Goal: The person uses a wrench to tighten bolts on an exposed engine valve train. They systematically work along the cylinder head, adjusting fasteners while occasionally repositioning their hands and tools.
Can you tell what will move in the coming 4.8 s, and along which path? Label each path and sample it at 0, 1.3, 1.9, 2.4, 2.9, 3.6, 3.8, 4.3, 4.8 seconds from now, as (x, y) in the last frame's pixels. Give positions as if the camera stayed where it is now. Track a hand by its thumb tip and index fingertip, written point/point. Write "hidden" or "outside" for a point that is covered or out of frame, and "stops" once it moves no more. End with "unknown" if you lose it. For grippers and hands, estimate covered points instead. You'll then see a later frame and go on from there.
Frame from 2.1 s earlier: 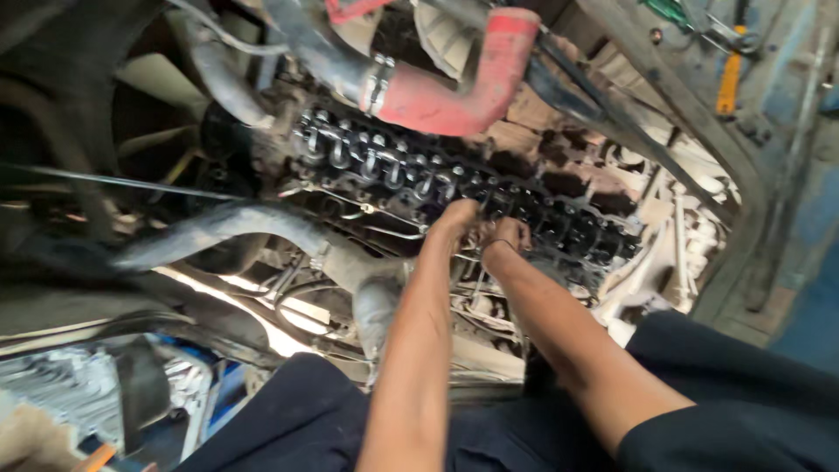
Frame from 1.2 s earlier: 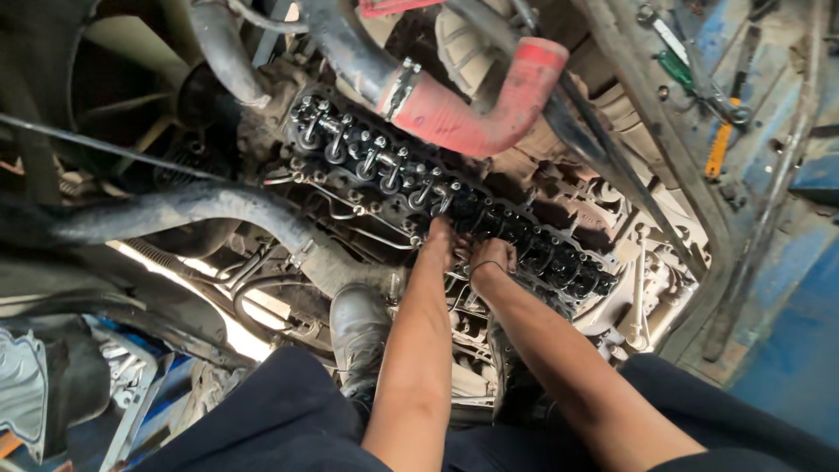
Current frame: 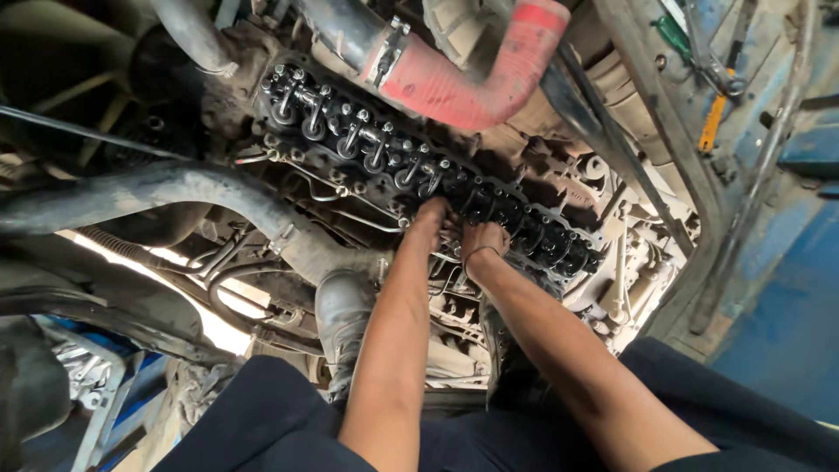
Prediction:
right hand: (479, 244)/(479, 239) (477, 250)/(470, 220) stops

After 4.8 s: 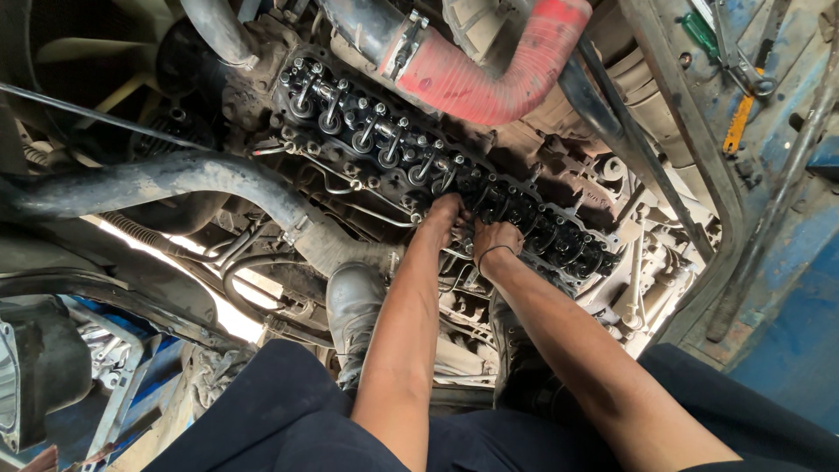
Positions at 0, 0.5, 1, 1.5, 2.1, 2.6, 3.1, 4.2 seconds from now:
right hand: (490, 247)/(483, 218) (492, 248)/(482, 215) (492, 248)/(481, 213) (491, 247)/(483, 217) (489, 248)/(489, 234) (490, 246)/(485, 220) (489, 246)/(486, 224) (486, 243)/(488, 234)

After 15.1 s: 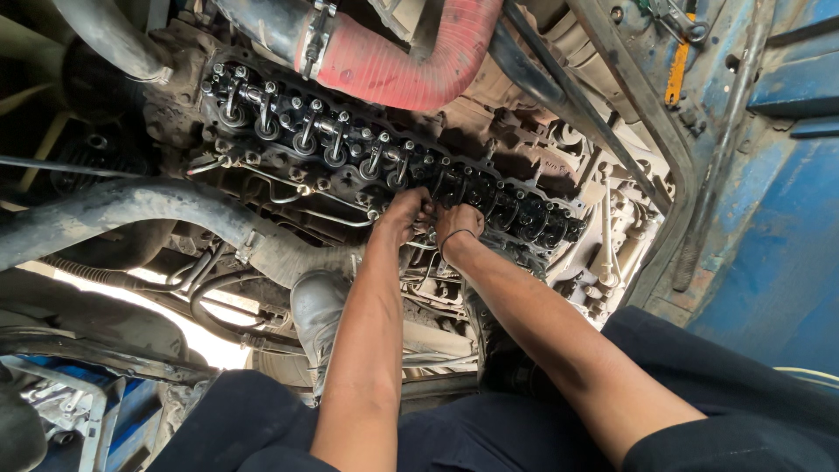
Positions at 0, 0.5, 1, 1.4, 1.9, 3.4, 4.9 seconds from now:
left hand: (428, 198)/(425, 204) (429, 198)/(424, 204) (429, 198)/(424, 204) (428, 198)/(424, 205) (426, 200)/(426, 207) (420, 196)/(424, 206) (198, 252)/(184, 262)
right hand: (455, 233)/(448, 207) (456, 235)/(451, 211) (454, 234)/(450, 209) (454, 232)/(448, 210) (455, 227)/(448, 208) (446, 197)/(464, 204) (423, 180)/(429, 190)

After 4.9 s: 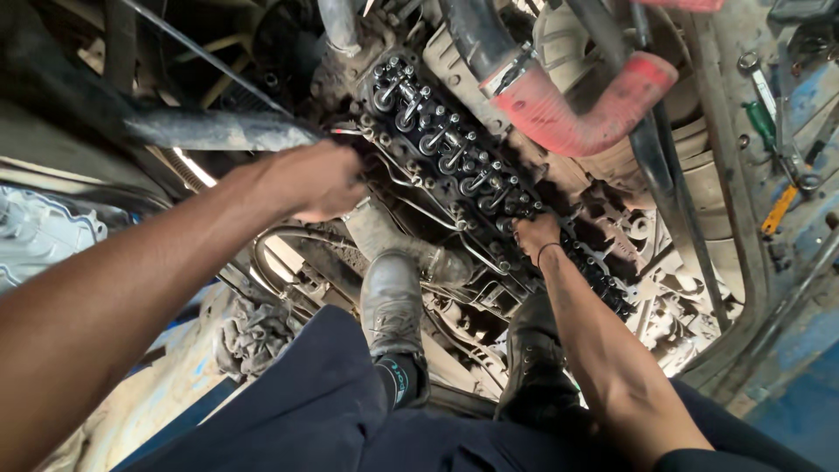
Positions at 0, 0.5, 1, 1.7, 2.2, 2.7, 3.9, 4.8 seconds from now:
left hand: (355, 190)/(333, 192) (315, 167)/(307, 152) (315, 163)/(308, 152) (305, 194)/(297, 181) (307, 193)/(308, 171) (303, 190)/(296, 171) (317, 180)/(312, 155) (303, 192)/(294, 175)
right hand: (512, 220)/(514, 231) (515, 218)/(519, 231) (514, 233)/(512, 227) (517, 227)/(509, 224) (518, 232)/(512, 225) (534, 256)/(520, 241) (540, 252)/(531, 245) (528, 237)/(524, 237)

